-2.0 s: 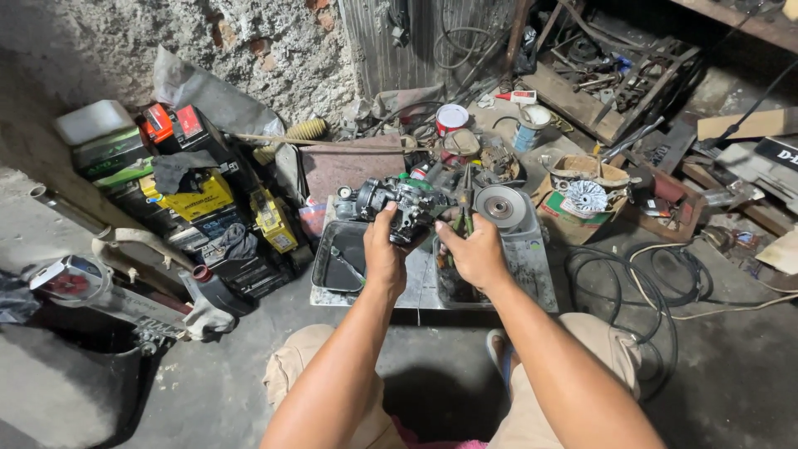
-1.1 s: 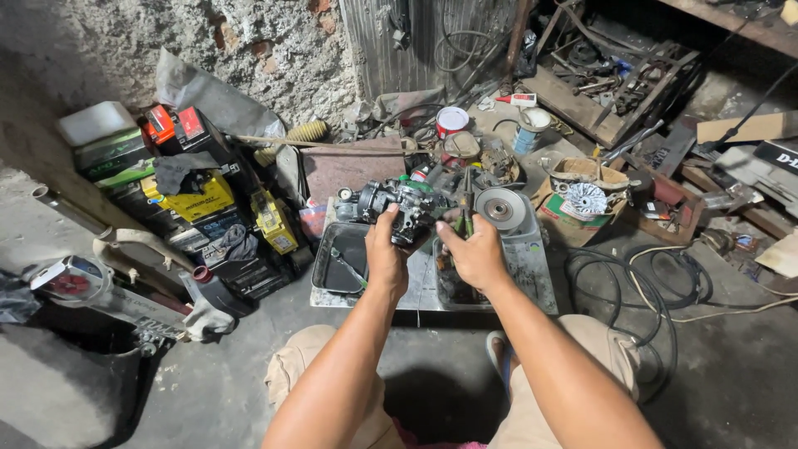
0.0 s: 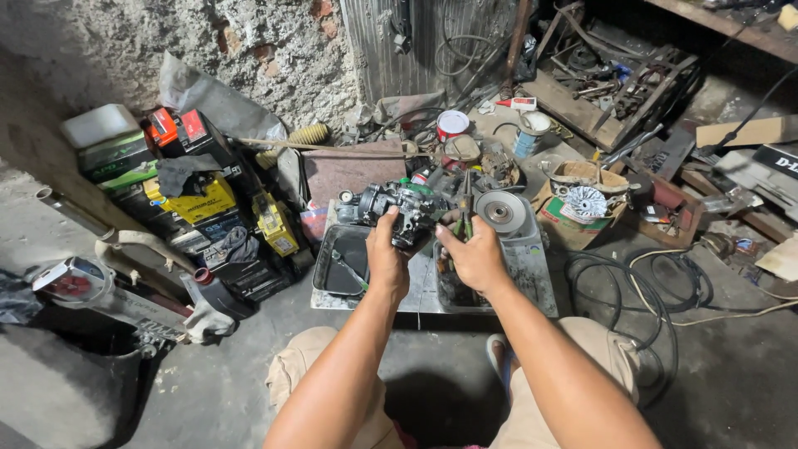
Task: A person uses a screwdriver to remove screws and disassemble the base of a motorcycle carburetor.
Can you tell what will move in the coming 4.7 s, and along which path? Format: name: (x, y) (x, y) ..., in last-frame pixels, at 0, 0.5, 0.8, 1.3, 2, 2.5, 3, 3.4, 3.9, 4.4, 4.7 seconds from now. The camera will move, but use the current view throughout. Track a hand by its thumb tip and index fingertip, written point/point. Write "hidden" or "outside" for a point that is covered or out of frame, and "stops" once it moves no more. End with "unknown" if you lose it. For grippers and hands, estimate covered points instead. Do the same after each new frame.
motorcycle carburetor with black cap: (403, 210) (403, 210) (402, 209) (403, 209) (403, 209) (401, 209) (397, 209) (396, 211) (395, 212) (390, 213) (386, 212)
green-handled pliers: (468, 211) (469, 211) (468, 210) (469, 211) (468, 211) (472, 210) (481, 208) (486, 205) (479, 226) (459, 260) (455, 263)
left hand: (397, 201)/(403, 212) (397, 202)/(404, 211) (396, 203)/(402, 212) (398, 202)/(403, 211) (397, 201)/(404, 215) (397, 201)/(405, 212) (392, 201)/(401, 210) (390, 202)/(400, 211) (390, 202)/(401, 209) (384, 202)/(396, 209) (381, 202)/(393, 210)
right hand: (439, 228)/(445, 223) (448, 229)/(451, 231) (447, 221)/(450, 224) (442, 226)/(446, 222) (442, 228)/(446, 222) (445, 227)/(447, 223) (454, 220)/(453, 221) (462, 217)/(459, 217) (467, 247)/(472, 240) (465, 280)/(474, 270) (466, 283)/(472, 274)

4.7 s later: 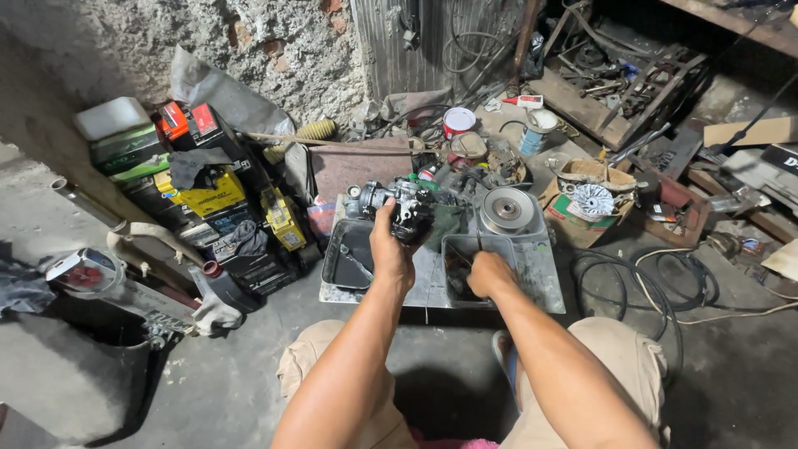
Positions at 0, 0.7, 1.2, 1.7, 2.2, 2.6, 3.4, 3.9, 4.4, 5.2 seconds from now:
motorcycle carburetor with black cap: (398, 206) (395, 207) (405, 199) (421, 204) (401, 206) (396, 205) (397, 205) (396, 207) (397, 205) (457, 215)
green-handled pliers: (463, 258) (463, 245) (485, 198) (512, 196) (449, 248) (425, 261) (421, 290) (424, 285) (428, 278) (428, 278)
left hand: (393, 195)/(404, 203) (387, 194)/(401, 202) (432, 204)/(407, 208) (447, 216)/(416, 206) (425, 204)/(401, 213) (421, 206)/(397, 215) (420, 205)/(397, 218) (419, 209)/(396, 220) (422, 208)/(398, 219) (463, 257)/(438, 202)
right hand: (474, 278)/(480, 270) (469, 263)/(477, 257) (471, 207)/(474, 212) (493, 199)/(487, 210) (422, 250)/(430, 248) (410, 257)/(421, 252) (405, 262)/(413, 262) (405, 245)/(409, 249) (432, 188)/(430, 196) (448, 236)/(468, 200)

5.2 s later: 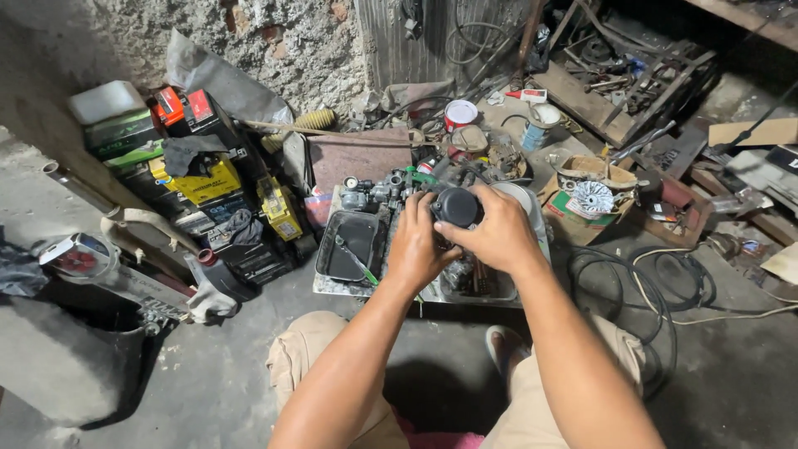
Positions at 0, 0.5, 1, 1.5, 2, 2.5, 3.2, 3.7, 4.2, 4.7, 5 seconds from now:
motorcycle carburetor with black cap: (451, 210) (452, 203) (421, 208) (392, 192) (391, 190) (386, 193) (376, 183) (368, 179) stops
screwdriver with stars-and-stripes handle: (480, 274) (480, 274) (480, 274) (480, 274) (476, 251) (476, 246) (473, 205) (449, 213) (438, 218) stops
left hand: (457, 252)/(433, 196) (443, 248)/(417, 175) (406, 182)/(418, 192) (403, 183)/(391, 187) (400, 187)/(388, 186) (381, 184)/(390, 186) (358, 169)/(381, 171) (352, 168)/(377, 169) (348, 174)/(373, 176) stops
right hand: (441, 231)/(463, 195) (450, 225)/(464, 180) (431, 235)/(425, 199) (462, 219)/(481, 212) (481, 272)/(485, 263) (480, 258)/(488, 249) (474, 218)/(480, 197) (450, 227)/(452, 204) (439, 231)/(442, 204) (438, 234)/(436, 209) (438, 232)/(437, 210)

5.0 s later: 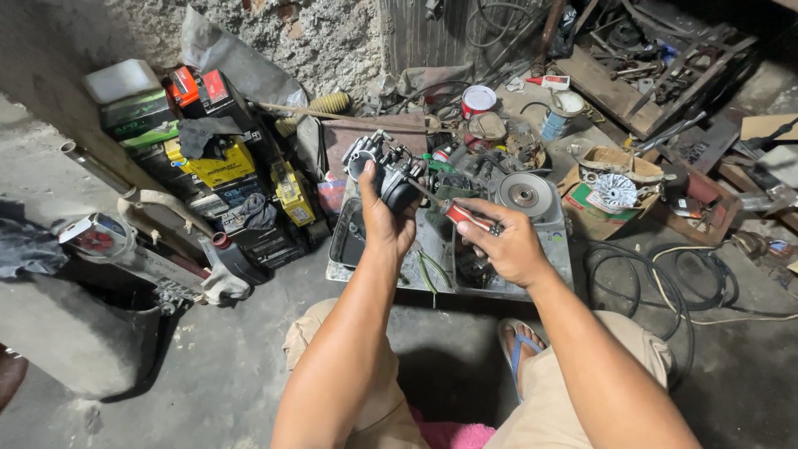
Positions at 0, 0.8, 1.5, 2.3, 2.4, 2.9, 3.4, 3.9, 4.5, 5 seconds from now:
motorcycle carburetor with black cap: (385, 171) (387, 173) (383, 175) (382, 180) (375, 180) (375, 183) stops
left hand: (371, 161)/(395, 167) (386, 159)/(392, 170) (379, 163)/(384, 180) (377, 170)/(379, 189) (371, 169)/(376, 188) (369, 168)/(377, 186) (371, 167)/(381, 187) (370, 166)/(383, 186) (373, 170)/(386, 188) (375, 169)/(381, 193)
right hand: (457, 225)/(456, 201) (451, 231)/(454, 200) (476, 219)/(487, 206) (489, 214)/(473, 222) (471, 223)/(483, 209) (466, 222)/(475, 208) (503, 205)/(473, 215) (468, 221)/(478, 203) (488, 214)/(483, 205) (513, 206)/(478, 217)

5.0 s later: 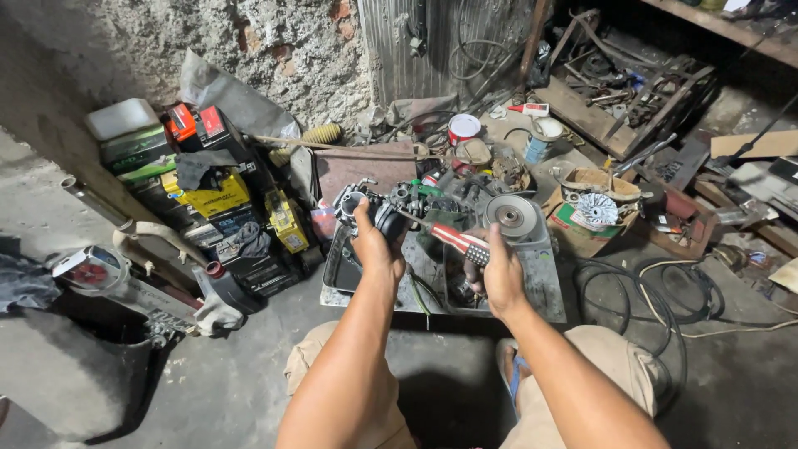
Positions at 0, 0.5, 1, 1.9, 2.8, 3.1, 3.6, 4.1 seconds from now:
right hand: (495, 226)/(464, 237) (469, 236)/(462, 232) (461, 232)/(473, 218) (484, 230)/(466, 229) (486, 228)/(465, 231) (485, 226)/(464, 235) (478, 229)/(466, 230) (449, 246)/(463, 227)

